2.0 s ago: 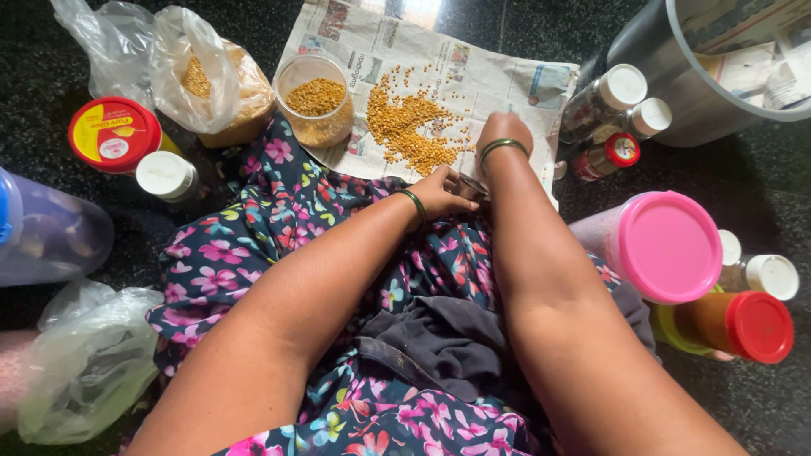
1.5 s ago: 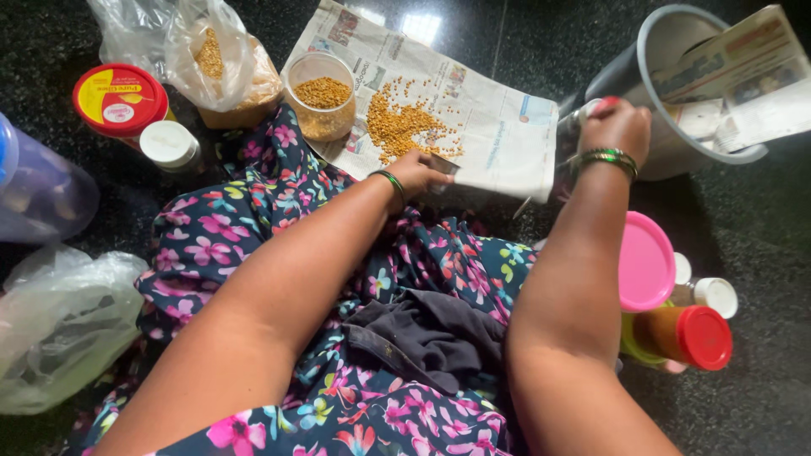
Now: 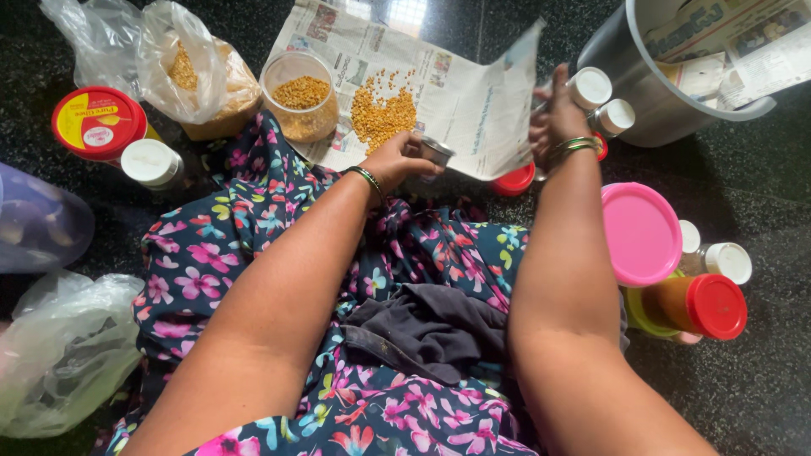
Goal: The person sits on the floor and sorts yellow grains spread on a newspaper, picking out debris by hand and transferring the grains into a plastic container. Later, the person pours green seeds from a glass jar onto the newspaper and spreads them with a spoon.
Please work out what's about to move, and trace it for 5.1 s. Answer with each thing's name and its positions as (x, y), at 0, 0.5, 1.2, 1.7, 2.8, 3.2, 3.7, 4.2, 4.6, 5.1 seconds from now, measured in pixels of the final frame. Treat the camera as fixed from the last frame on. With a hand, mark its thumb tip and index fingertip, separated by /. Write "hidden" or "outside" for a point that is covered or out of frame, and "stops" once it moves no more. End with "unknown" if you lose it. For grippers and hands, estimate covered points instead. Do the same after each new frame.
newspaper sheet: (412, 91) (412, 102) (424, 100) (435, 104) (443, 115) (452, 115) (456, 113) (456, 113) (440, 105) (444, 108)
clear plastic container of yellow grains: (302, 96) (302, 96) (302, 96) (320, 104) (271, 32) (243, 2) (327, 122) (333, 124) stops
small steel cup: (432, 155) (439, 197) (402, 198) stops
left hand: (436, 171)/(429, 148) (433, 215)/(436, 181) (380, 152)/(377, 138) (323, 140)/(312, 101) (282, 76)/(263, 63) (259, 53)/(238, 43) (322, 150)/(296, 118) (332, 48)/(305, 24) (328, 60)/(318, 87) (321, 81)/(304, 77)
right hand: (559, 70)/(539, 94) (525, 124)/(528, 94) (556, 129)/(540, 108) (547, 112)/(556, 83) (363, 162)/(367, 162) (381, 156)/(381, 149) (374, 145)/(384, 134) (373, 143)/(373, 144) (418, 115)/(430, 79) (523, 130)/(573, 107)

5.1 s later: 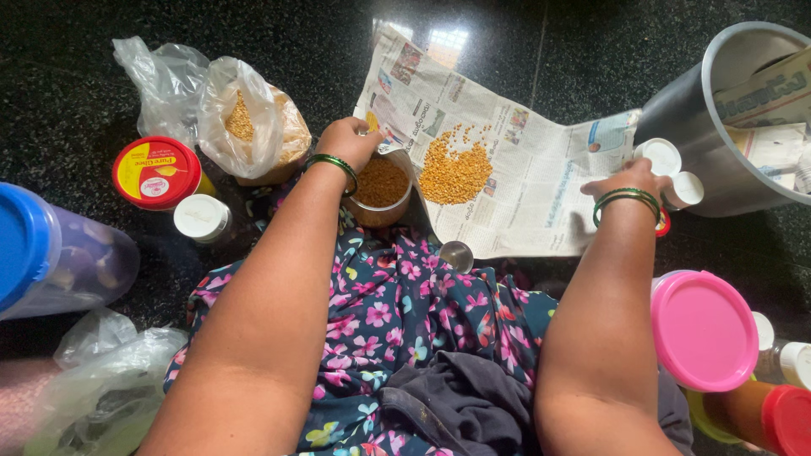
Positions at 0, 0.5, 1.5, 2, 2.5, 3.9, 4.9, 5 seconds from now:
newspaper sheet: (501, 162) (507, 165) (492, 141) (474, 88) (471, 49) (466, 52) (396, 61) (380, 54)
left hand: (383, 136)/(366, 129) (410, 132)/(408, 147) (403, 138)/(408, 105) (397, 88)/(394, 56) (353, 13)/outside (321, 80)/(307, 19) (273, 62)/(231, 34) (272, 69)/(229, 46)
right hand: (583, 190)/(638, 170) (595, 186)/(588, 172) (568, 168)/(583, 144) (594, 115)/(601, 95) (618, 87)/(611, 64) (634, 118)/(627, 98) (521, 128)/(524, 118) (470, 151)/(470, 143)

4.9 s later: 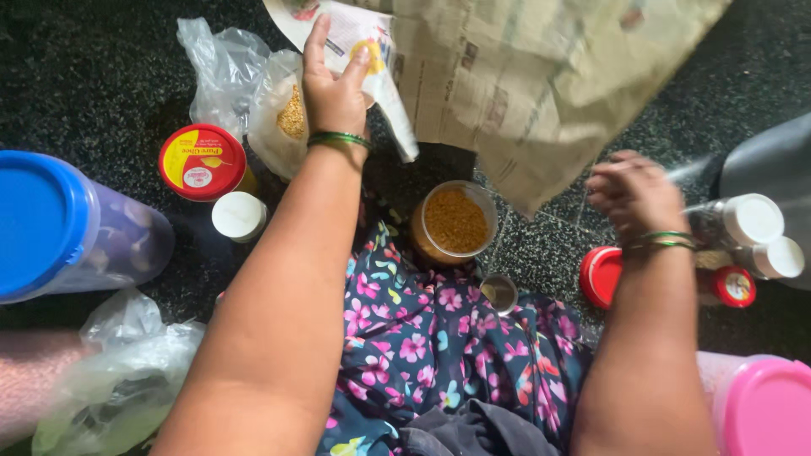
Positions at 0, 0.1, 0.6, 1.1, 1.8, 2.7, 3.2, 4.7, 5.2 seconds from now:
newspaper sheet: (494, 70) (476, 59) (423, 65) (436, 90) (428, 102) (428, 74) (427, 62) (442, 97) (443, 96)
clear plastic container of yellow grains: (455, 223) (455, 223) (509, 223) (569, 231) stops
left hand: (367, 54)/(329, 18) (362, 60)/(322, 29) (376, 79)/(329, 49) (368, 89)/(349, 72) (361, 106)/(356, 88) (382, 118)/(373, 88) (379, 121)/(374, 95) (384, 123)/(380, 97) (389, 131)/(383, 100)
right hand: (615, 162)/(618, 150) (552, 177)/(551, 166) (545, 214)/(538, 191) (417, 217)/(414, 194) (411, 204)/(412, 205) (553, 186)/(564, 181) (467, 187)/(459, 155) (484, 180)/(486, 175) (476, 178)/(479, 175)

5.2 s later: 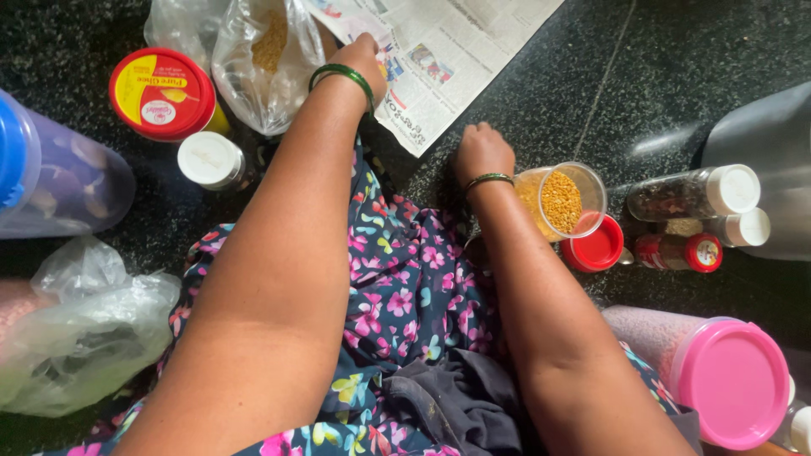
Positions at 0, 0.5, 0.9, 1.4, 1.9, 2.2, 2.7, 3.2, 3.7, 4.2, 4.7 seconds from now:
newspaper sheet: (437, 51) (441, 53) (444, 85) (472, 76) (487, 90) stops
clear plastic container of yellow grains: (561, 201) (561, 201) (561, 201) (561, 201) (561, 201) (561, 201) (545, 226) (551, 227) (546, 227) (544, 220) (544, 218)
plain red container lid: (593, 243) (593, 243) (593, 243) (590, 255) (726, 222) (638, 210) (612, 213) (594, 211) (589, 197) (599, 194) (589, 195)
left hand: (376, 86)/(370, 50) (453, 133)/(450, 79) (453, 206)/(454, 157) (460, 209)/(474, 167) (502, 217)/(515, 174) (604, 210)/(594, 173) (570, 215)/(571, 187) (569, 212)/(571, 172) (567, 211)/(568, 176) (561, 208)/(550, 185) (555, 201)/(545, 178)
right hand: (466, 145)/(468, 141) (576, 135)/(583, 135) (673, 179)/(676, 171) (588, 248)/(595, 233) (730, 210)/(747, 180) (683, 191)/(665, 163) (607, 201)/(621, 181) (587, 188)/(604, 177) (589, 174)/(609, 153) (586, 168)/(601, 147) (586, 159)/(598, 146)

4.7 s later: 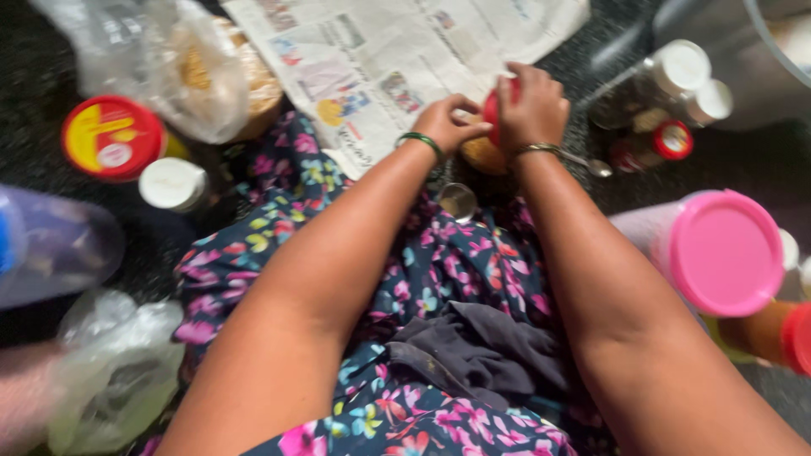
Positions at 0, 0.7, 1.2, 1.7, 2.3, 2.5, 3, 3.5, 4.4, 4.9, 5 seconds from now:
newspaper sheet: (393, 51) (423, 46) (432, 62) stops
clear plastic container of yellow grains: (484, 149) (473, 150) (526, 206) (548, 201) (555, 212) stops
plain red container lid: (499, 109) (483, 128) (544, 196) (574, 197) (586, 215) stops
small glass spice jar with red label: (639, 151) (639, 151) (639, 151) (639, 151) (639, 151) (639, 151) (639, 151) (605, 156) (408, 115) stops
small red jar cap with sticker: (673, 139) (673, 139) (673, 139) (673, 139) (673, 139) (673, 139) (655, 137) (638, 135) (425, 93) (424, 102) (424, 103)
left hand: (490, 130)/(477, 112) (439, 145)/(432, 108) (418, 198)/(420, 159) (410, 199)/(419, 162) (423, 181)/(432, 143) (424, 177)/(433, 151) (425, 178)/(431, 151) (433, 189)/(435, 158) (419, 148)/(410, 104) (408, 161)/(414, 137) (408, 163)/(414, 139)
right hand: (498, 80)/(508, 64) (478, 144)/(503, 73) (527, 191)/(572, 128) (560, 170)/(579, 158) (563, 172)/(584, 164) (559, 176)/(579, 175) (643, 141)/(703, 125) (604, 154)/(654, 133) (403, 89)/(428, 82) (408, 96)/(427, 92) (408, 96)/(427, 92)

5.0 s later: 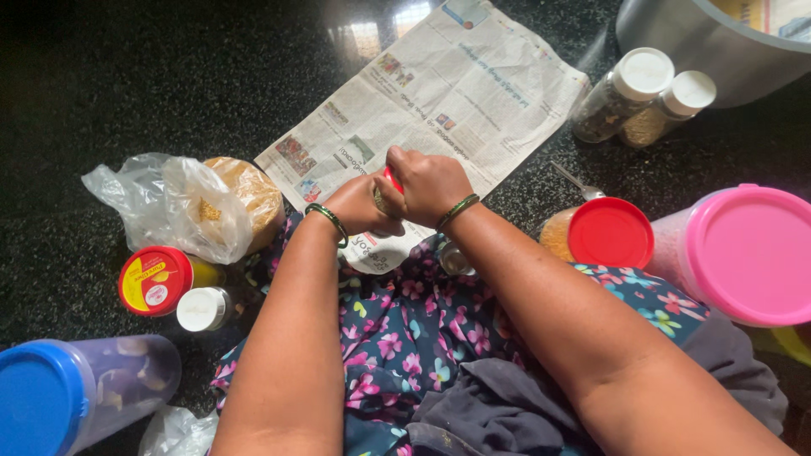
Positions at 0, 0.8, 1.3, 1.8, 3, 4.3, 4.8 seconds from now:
small glass spice jar with red label: (384, 195) (371, 166) (371, 170) (377, 177) (366, 171) (351, 157) (360, 152)
small red jar cap with sticker: (394, 179) (414, 133) hidden hidden hidden hidden hidden
left hand: (399, 232)/(401, 208) (399, 200)/(380, 158) (386, 203)/(353, 165) (384, 205)/(359, 169) (380, 188)/(347, 158) (374, 177)/(341, 137) (386, 169)/(353, 128)
right hand: (375, 180)/(397, 167) (404, 145)/(409, 123) (442, 191)/(436, 178) stops

